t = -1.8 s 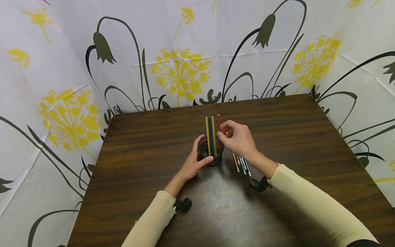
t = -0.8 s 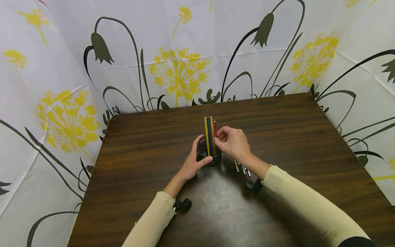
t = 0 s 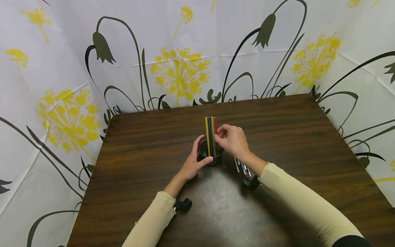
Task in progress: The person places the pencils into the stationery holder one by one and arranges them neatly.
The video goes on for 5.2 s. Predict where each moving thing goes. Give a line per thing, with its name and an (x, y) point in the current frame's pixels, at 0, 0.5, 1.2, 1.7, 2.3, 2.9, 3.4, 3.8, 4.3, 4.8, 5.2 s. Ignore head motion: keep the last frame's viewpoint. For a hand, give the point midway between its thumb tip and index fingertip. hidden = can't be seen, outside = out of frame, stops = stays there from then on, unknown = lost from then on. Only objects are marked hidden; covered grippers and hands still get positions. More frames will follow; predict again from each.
dark blue pencil: (248, 170) (248, 170) (248, 170) (248, 170) (248, 170) (248, 170) (244, 155) (248, 155) (249, 155) (243, 135) (224, 128)
right hand: (209, 135) (208, 134) (208, 134) (224, 133) (233, 144) (233, 144) (233, 145) (235, 145) (238, 144) (232, 124) (216, 120)

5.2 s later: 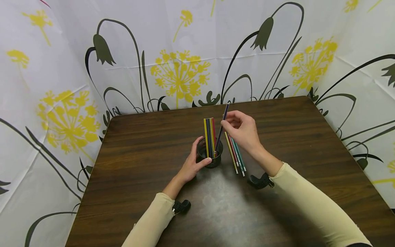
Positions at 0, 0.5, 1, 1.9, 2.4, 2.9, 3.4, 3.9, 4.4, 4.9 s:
dark blue pencil: (222, 128) (210, 140) (207, 143) (206, 139) stops
right hand: (215, 121) (201, 137) (198, 140) (198, 134) (197, 134) (197, 134) (197, 136) (216, 129) (228, 143) (228, 143)

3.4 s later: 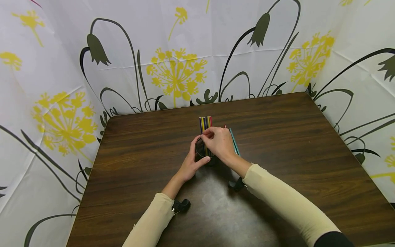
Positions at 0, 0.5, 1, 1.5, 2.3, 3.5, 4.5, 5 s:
dark teal pencil: (235, 143) (235, 143) (235, 143) (235, 151) (241, 151) (211, 133) (209, 138) (209, 138)
right hand: (195, 135) (214, 128) (226, 141) (227, 141) (233, 141) (207, 129) (204, 137) (204, 136)

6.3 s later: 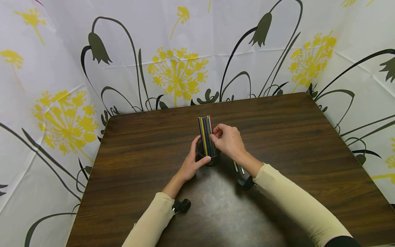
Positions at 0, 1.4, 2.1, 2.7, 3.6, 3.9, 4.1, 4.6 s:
light teal pencil: (242, 170) (237, 153) (244, 154) (241, 138) (214, 134) (211, 137) stops
right hand: (204, 135) (227, 146) (233, 146) (230, 128) (206, 132) (203, 137) (203, 139) (203, 141)

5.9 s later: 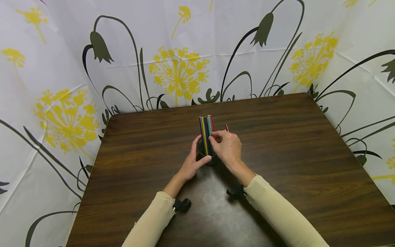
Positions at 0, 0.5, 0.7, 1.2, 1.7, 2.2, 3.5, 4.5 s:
red pencil: (227, 128) (227, 128) (227, 128) (227, 128) (227, 128) (232, 144) (236, 127) (215, 137)
right hand: (203, 135) (203, 135) (203, 136) (216, 132) (225, 139) (222, 139) (227, 123) (207, 138)

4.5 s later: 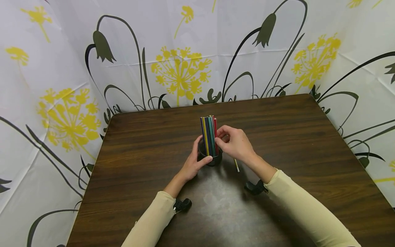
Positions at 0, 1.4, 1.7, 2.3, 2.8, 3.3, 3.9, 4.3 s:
yellow pencil: (236, 165) (236, 165) (236, 165) (236, 165) (236, 165) (236, 165) (234, 149) (236, 148)
right hand: (208, 138) (208, 136) (207, 135) (208, 134) (207, 134) (221, 135) (221, 142) (224, 139)

